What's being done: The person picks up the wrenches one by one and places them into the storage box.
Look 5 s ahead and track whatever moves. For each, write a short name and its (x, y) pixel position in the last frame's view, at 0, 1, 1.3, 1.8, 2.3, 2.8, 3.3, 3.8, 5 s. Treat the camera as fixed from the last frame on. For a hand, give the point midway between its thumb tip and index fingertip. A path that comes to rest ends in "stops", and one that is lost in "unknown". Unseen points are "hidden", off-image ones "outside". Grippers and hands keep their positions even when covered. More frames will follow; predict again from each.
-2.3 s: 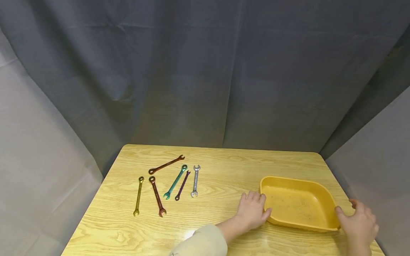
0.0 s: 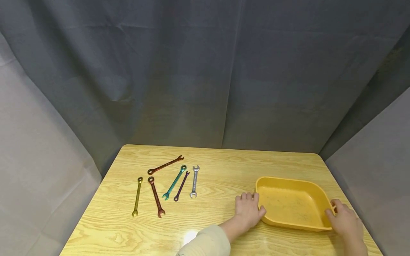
yellow plastic storage box: (293, 204) (286, 203) (284, 203) (280, 202) (275, 202) (270, 201) (267, 201) (263, 200) (254, 198)
left hand: (263, 199) (257, 199) (255, 199) (251, 199) (247, 199) (241, 199) (238, 198) (235, 197) (226, 194)
right hand: (331, 203) (323, 201) (321, 201) (317, 201) (312, 200) (307, 200) (304, 199) (300, 198) (290, 196)

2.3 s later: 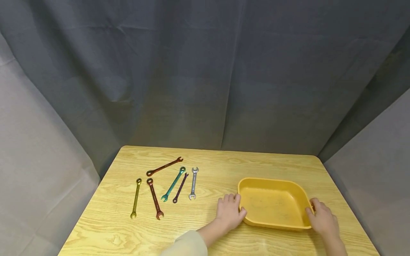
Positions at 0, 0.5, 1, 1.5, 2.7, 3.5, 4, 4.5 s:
yellow plastic storage box: (274, 204) (269, 203) (266, 203) (262, 201) (253, 200) (246, 198) (241, 198) (238, 197)
left hand: (246, 201) (240, 200) (237, 200) (234, 199) (225, 196) (219, 195) (214, 195) (211, 195)
right hand: (311, 202) (306, 202) (303, 201) (299, 200) (289, 198) (282, 197) (277, 196) (274, 195)

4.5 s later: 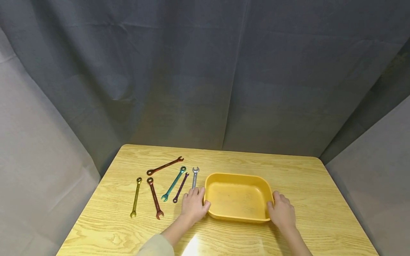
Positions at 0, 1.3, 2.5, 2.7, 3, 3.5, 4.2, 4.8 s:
left hand: (212, 195) (208, 195) (208, 195) (208, 195) (208, 195) (206, 190) (203, 181) (204, 178)

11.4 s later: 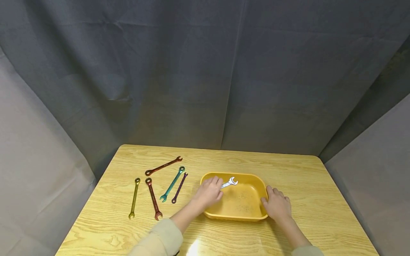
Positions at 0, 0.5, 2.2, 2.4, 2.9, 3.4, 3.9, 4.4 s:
silver open-end wrench: (219, 188) (226, 193) (230, 208) stops
left hand: (227, 185) (233, 191) (238, 208) stops

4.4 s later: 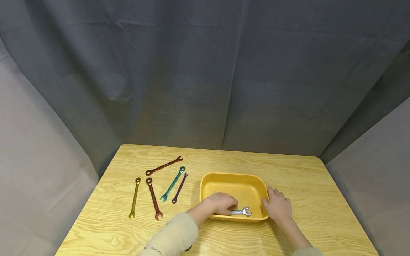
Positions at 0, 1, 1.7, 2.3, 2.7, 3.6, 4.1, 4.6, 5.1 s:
left hand: (237, 209) (234, 193) (223, 182) (208, 175) (200, 174) (191, 175) (191, 178) stops

